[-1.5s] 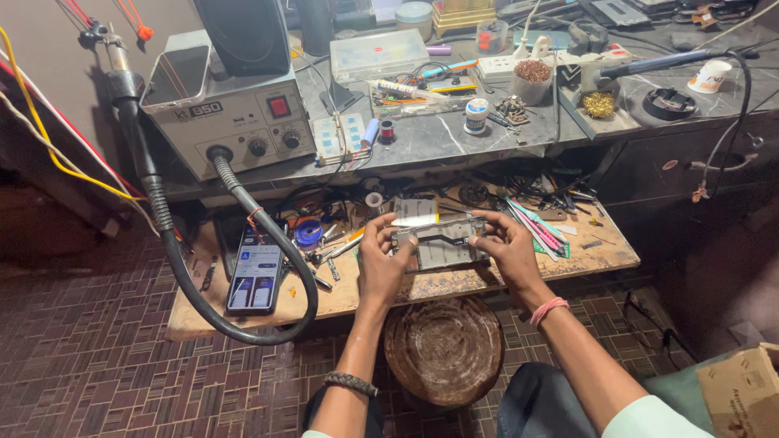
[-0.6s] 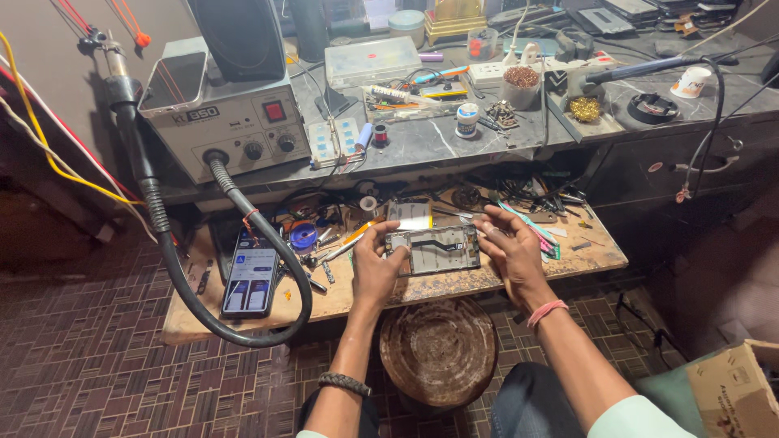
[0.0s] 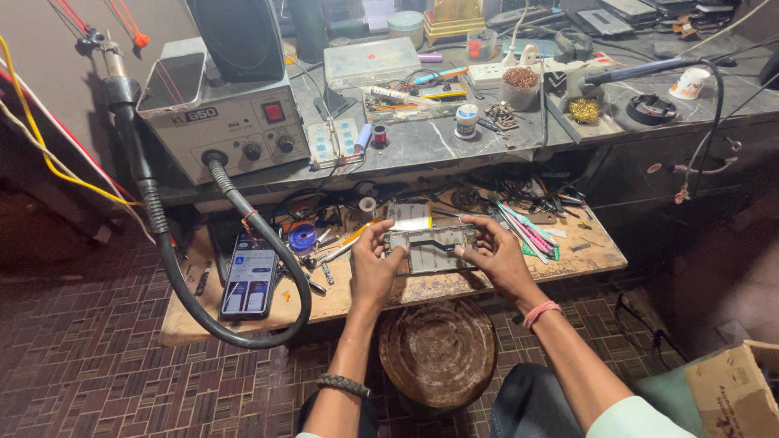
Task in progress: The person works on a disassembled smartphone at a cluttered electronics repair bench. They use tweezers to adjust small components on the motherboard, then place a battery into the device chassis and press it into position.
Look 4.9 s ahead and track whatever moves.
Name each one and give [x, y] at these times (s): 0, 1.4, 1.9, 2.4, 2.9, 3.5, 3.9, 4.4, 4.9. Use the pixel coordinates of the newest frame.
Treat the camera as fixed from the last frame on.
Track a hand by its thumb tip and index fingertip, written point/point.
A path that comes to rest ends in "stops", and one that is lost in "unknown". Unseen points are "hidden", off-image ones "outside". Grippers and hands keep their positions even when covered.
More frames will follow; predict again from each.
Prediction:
left hand: [404, 246]/[393, 221] [426, 202]/[429, 197] [465, 246]/[467, 232] [440, 266]/[415, 208] [444, 275]/[422, 220] [447, 277]/[422, 233] [452, 276]/[422, 234] stops
right hand: [458, 254]/[461, 222] [465, 250]/[461, 228] [473, 244]/[463, 239] [476, 234]/[461, 238] [477, 233]/[467, 234] [475, 227]/[471, 227] [469, 228]/[469, 225] [469, 230]/[470, 229] [469, 229]/[463, 231]

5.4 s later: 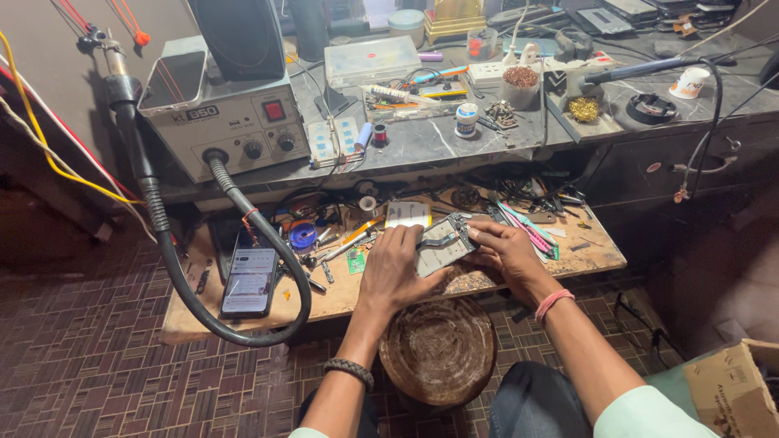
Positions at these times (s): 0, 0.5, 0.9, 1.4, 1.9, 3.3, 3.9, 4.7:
left hand: [444, 272]/[417, 230] [445, 273]/[419, 229] [448, 274]/[421, 229] [449, 275]/[421, 230] [443, 275]/[426, 230] [447, 278]/[434, 231] [444, 276]/[431, 231] [439, 274]/[435, 271]

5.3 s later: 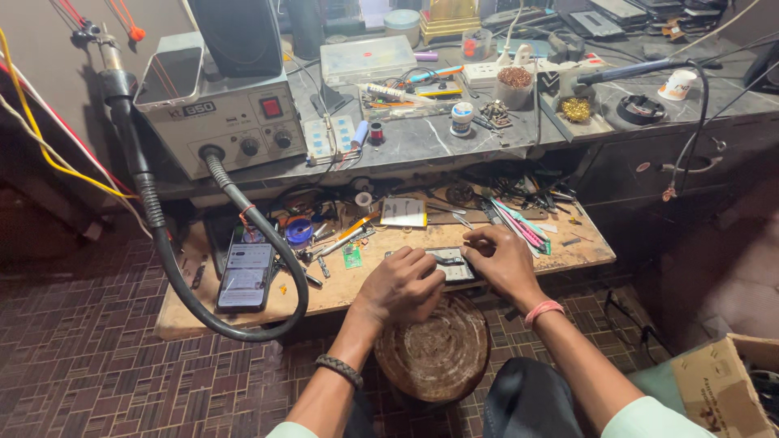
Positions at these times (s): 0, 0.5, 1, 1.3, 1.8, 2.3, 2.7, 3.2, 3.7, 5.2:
teal-handled brush: [520, 220] [520, 220] [520, 220] [520, 220] [520, 220] [520, 220] [510, 217] [498, 214] [488, 211] [503, 213]
left hand: [436, 285]/[430, 283] [432, 293]/[434, 287] [443, 293]/[434, 284] [445, 287]/[434, 238] [429, 282]/[432, 232] [443, 284]/[448, 239] [447, 281]/[443, 229] [448, 285]/[434, 231] [449, 287]/[433, 237] [448, 287]/[439, 240]
right hand: [462, 249]/[468, 237] [462, 251]/[466, 238] [462, 250]/[464, 242] [471, 244]/[467, 237] [475, 246]/[467, 237] [481, 245]/[471, 234] [508, 221]/[507, 217] [515, 224]/[518, 223] [510, 211]/[512, 207] [493, 231]/[488, 224]

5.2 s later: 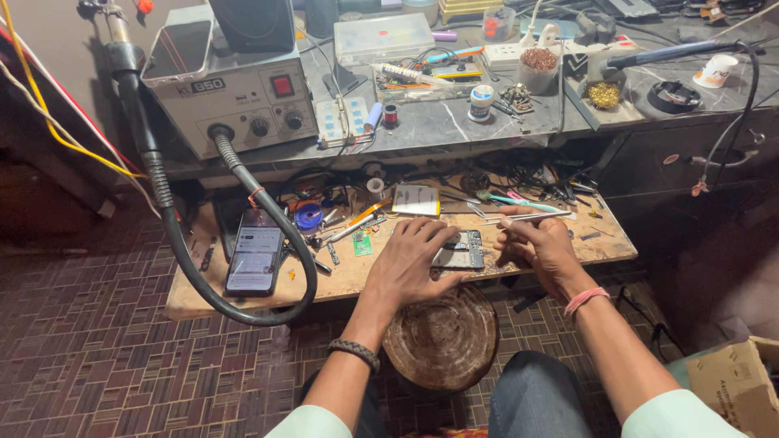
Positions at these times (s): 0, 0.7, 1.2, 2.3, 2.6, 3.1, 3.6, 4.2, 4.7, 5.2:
left hand: [462, 278]/[454, 229] [463, 272]/[453, 229] [462, 272]/[453, 231] [463, 275]/[453, 232] [465, 275]/[452, 232] [460, 271]/[449, 227] [464, 272]/[447, 226] [464, 272]/[448, 228] [458, 272]/[479, 247] [452, 275]/[477, 253]
right hand: [510, 221]/[505, 214] [496, 229]/[492, 229] [505, 233]/[501, 227] [503, 238]/[499, 233] [502, 237]/[498, 234] [502, 236]/[498, 229] [502, 235]/[497, 231] [507, 230]/[503, 224] [504, 235]/[503, 230] [504, 236]/[502, 233]

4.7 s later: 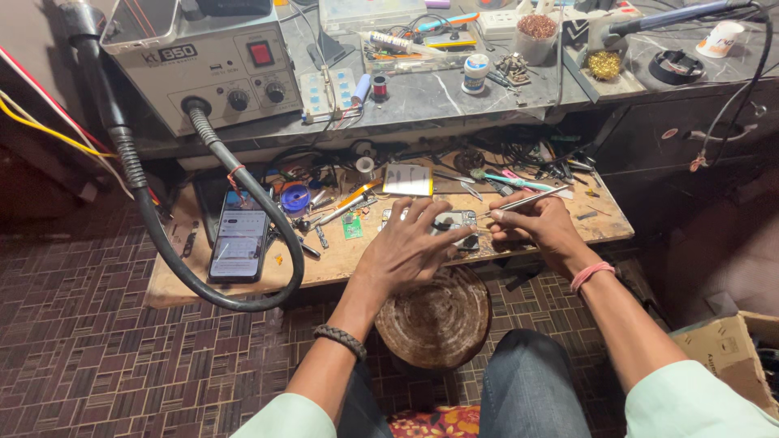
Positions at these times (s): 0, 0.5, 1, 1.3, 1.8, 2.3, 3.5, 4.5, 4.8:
left hand: [451, 254]/[472, 228] [444, 257]/[470, 234] [451, 251]/[453, 207] [449, 257]/[469, 237] stops
right hand: [498, 215]/[496, 210] [497, 216]/[495, 213] [497, 219]/[491, 211] [494, 226]/[491, 218] [490, 228]/[486, 219] stops

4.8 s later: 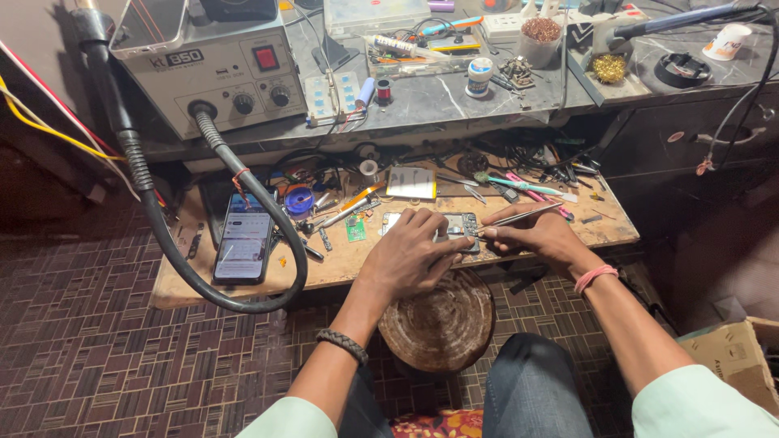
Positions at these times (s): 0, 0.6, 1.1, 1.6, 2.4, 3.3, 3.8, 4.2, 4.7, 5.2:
right hand: [490, 234]/[486, 226] [492, 231]/[487, 226] [494, 225]/[490, 215] [495, 217]/[490, 209] [488, 222]/[483, 213] [504, 225]/[499, 218] [502, 234]/[497, 227] [500, 233]/[497, 229] [500, 235]/[497, 231] [500, 227]/[496, 217]

